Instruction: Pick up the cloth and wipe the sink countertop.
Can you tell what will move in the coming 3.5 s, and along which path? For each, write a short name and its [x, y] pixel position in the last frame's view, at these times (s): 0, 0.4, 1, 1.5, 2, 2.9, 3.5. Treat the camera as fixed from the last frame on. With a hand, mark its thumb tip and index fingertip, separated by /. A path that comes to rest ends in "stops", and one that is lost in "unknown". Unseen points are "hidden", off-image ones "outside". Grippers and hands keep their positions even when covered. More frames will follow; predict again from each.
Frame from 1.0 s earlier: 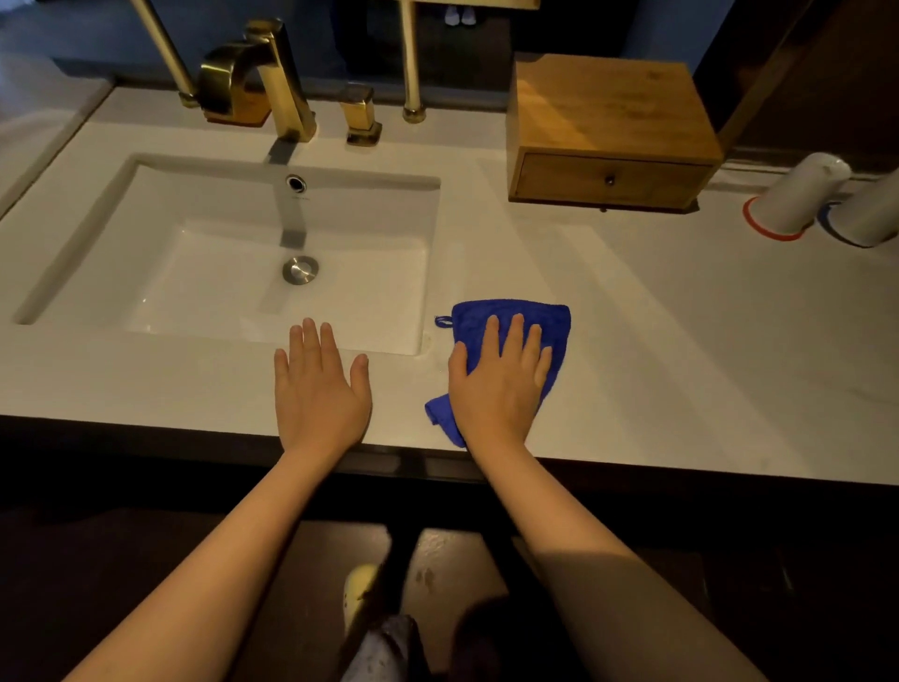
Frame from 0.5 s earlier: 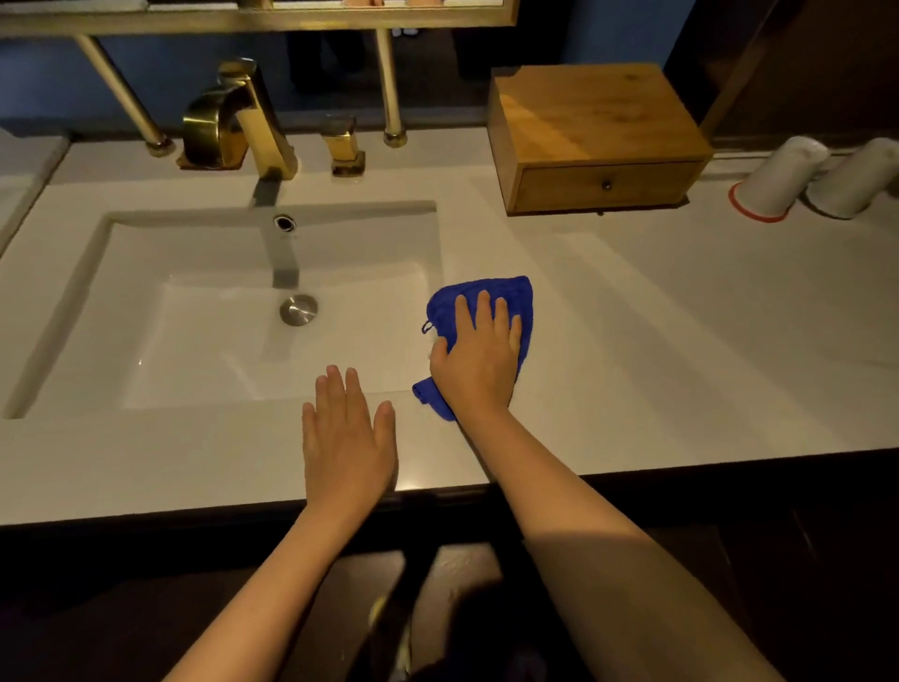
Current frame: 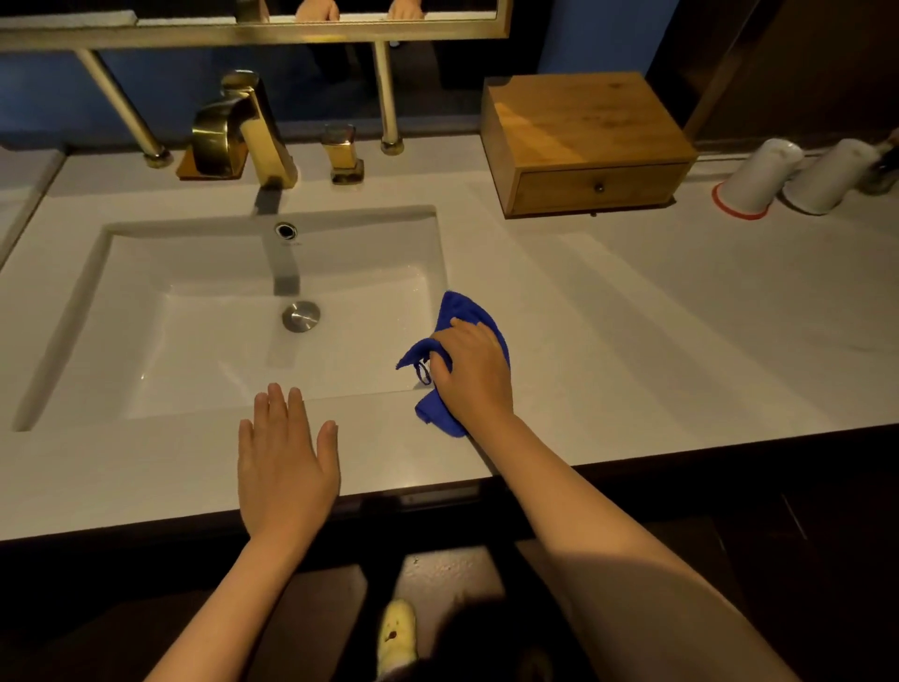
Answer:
blue cloth: [454, 361] [492, 324] [497, 400] [471, 291] [491, 380] [330, 431] [365, 437]
left hand: [325, 420]/[287, 392] [326, 422]/[288, 392] [326, 422]/[288, 391] [326, 423]/[288, 390] [326, 421]/[288, 389] [254, 452]/[218, 410] [314, 480]/[328, 425]
right hand: [442, 349]/[433, 353] [506, 295]/[509, 280] [484, 413]/[478, 380] [451, 307]/[448, 285] [471, 397]/[472, 368] [312, 463]/[308, 426] [404, 449]/[384, 391]

